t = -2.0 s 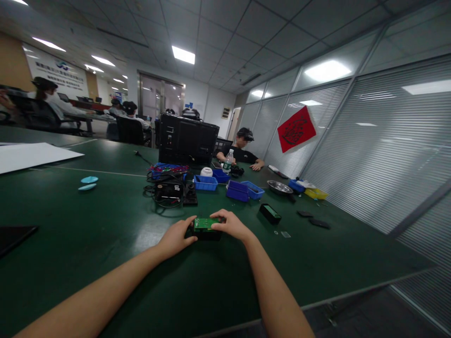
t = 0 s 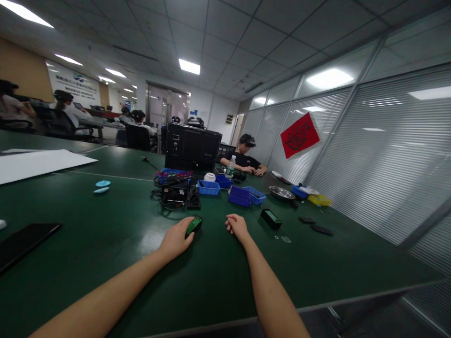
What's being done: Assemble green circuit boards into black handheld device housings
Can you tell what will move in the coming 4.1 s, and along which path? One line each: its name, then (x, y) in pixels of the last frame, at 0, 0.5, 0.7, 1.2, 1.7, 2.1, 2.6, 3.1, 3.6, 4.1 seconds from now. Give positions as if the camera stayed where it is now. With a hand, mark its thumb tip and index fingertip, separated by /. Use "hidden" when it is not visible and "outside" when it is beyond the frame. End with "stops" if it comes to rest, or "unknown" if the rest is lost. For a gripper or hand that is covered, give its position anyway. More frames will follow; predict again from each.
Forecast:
black handheld device housing: (194, 227) (164, 220) (149, 217) (116, 211) (115, 210) (124, 211) (116, 210) (121, 212) (120, 212) (117, 215)
green circuit board with small display: (193, 225) (163, 219) (148, 216) (115, 209) (114, 209) hidden hidden hidden hidden hidden
left hand: (192, 233)/(194, 219) (164, 226)/(162, 213) (150, 221)/(145, 208) (121, 212)/(109, 206) (120, 215)/(111, 211) (118, 210)/(114, 213) (121, 213)/(106, 205) (116, 211)/(106, 206) (115, 211)/(111, 215) (115, 211)/(106, 212)

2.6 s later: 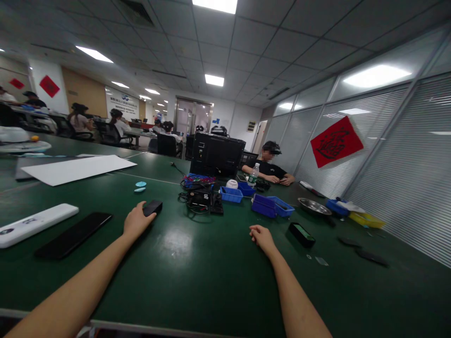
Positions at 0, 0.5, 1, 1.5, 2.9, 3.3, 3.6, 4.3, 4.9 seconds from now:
black handheld device housing: (151, 208) (155, 210) (154, 211) (152, 212) (136, 204) (137, 203) (137, 203) (153, 216) (200, 227)
left hand: (155, 211)/(144, 203) (152, 209)/(144, 204) (151, 209)/(147, 212) (151, 209)/(144, 209) (140, 209)/(127, 207) (141, 208)/(128, 207) (141, 208)/(130, 207) (154, 223)/(148, 215) (200, 240)/(195, 223)

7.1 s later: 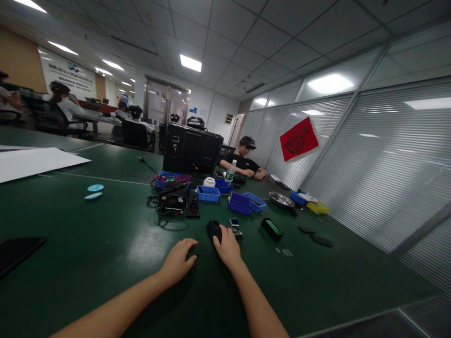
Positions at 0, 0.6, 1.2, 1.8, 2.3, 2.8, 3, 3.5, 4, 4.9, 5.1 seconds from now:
black handheld device housing: (215, 232) (210, 234) (207, 248) stops
green circuit board with small display: (235, 228) (235, 228) (235, 228) (237, 226) (244, 227) (241, 227) (244, 226) (244, 227) (225, 224) (209, 241) (209, 241)
left hand: (193, 257)/(200, 245) (192, 248)/(195, 236) (194, 254)/(204, 237) (195, 254)/(203, 237) (195, 254)/(204, 237) (195, 253)/(204, 237) (195, 253)/(203, 237) (196, 252)/(197, 231) stops
right hand: (216, 237)/(220, 226) (216, 233)/(216, 230) (219, 231)/(217, 236) (238, 229)/(240, 222) (243, 231)/(247, 225) (248, 227)/(247, 227) (244, 228)/(250, 226) (245, 232)/(250, 227) (230, 231)/(228, 224) (215, 249)/(214, 237) (215, 249)/(214, 237)

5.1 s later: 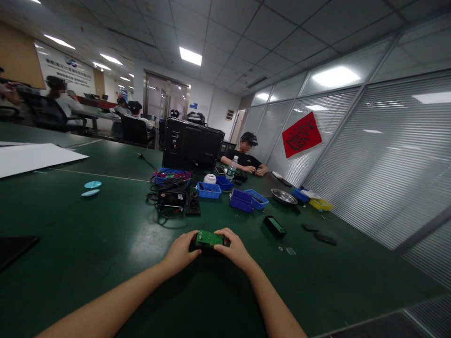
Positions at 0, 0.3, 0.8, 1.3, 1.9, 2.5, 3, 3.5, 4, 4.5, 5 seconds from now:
black handheld device housing: (208, 245) (207, 245) (207, 245) (207, 243) (243, 226) (240, 226) (233, 228) (226, 227) (219, 230) (220, 234) (204, 230)
green circuit board with small display: (210, 239) (210, 238) (209, 240) (208, 240) (244, 224) (240, 225) (229, 229) hidden hidden hidden hidden
right hand: (216, 247)/(215, 235) (216, 246)/(214, 235) (214, 248)/(213, 237) (213, 253)/(211, 231) (244, 226)/(251, 225) (240, 230)/(245, 224) (234, 236)/(238, 222) (231, 236)/(231, 221) (212, 245)/(214, 228) (230, 229)/(224, 230) (213, 226)/(209, 225)

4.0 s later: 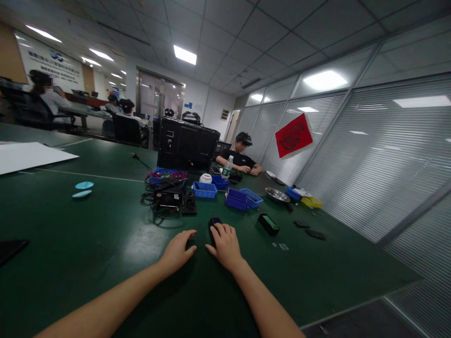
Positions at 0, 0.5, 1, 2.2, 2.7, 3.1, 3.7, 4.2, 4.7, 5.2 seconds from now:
black handheld device housing: (216, 228) (217, 232) (201, 229) (149, 229) (91, 215) (87, 214) (125, 223) (165, 233) (205, 237) (209, 229)
left hand: (193, 247)/(197, 233) (193, 247)/(196, 233) (194, 242)/(193, 224) (150, 245)/(157, 230) (103, 222)/(100, 214) (96, 217)/(76, 214) (127, 231)/(119, 223) (167, 247)/(165, 224) (203, 257)/(202, 227) (204, 259)/(201, 235)
right hand: (209, 244)/(210, 227) (226, 227)/(220, 228) (209, 225)/(206, 224) (211, 226)/(208, 229) (210, 227)/(207, 230) (210, 228)/(207, 230) (208, 228)/(206, 231) (207, 229)/(205, 232) (213, 225)/(209, 226) (205, 234)/(213, 218)

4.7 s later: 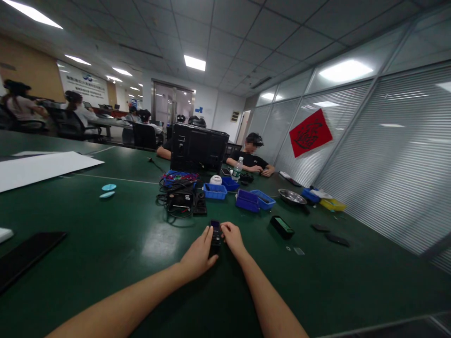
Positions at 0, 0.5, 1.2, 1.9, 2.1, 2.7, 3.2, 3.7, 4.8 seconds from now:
black handheld device housing: (215, 238) (219, 230) (241, 225) (249, 212) (229, 223) (224, 230) (223, 233) (215, 246) (216, 246)
left hand: (214, 256)/(212, 227) (214, 259)/(211, 235) (203, 251)/(205, 241) (203, 252)/(205, 242) (203, 252)/(205, 242) (203, 252)/(205, 242) (202, 252)/(205, 241) (205, 253)/(208, 231) (204, 252)/(208, 232)
right hand: (223, 226)/(220, 226) (215, 234)/(223, 218) (239, 232)/(248, 221) (248, 215)/(254, 210) (230, 225)/(235, 217) (233, 223)/(231, 228) (227, 230)/(227, 232) (238, 221)/(238, 222) (252, 226)/(255, 223)

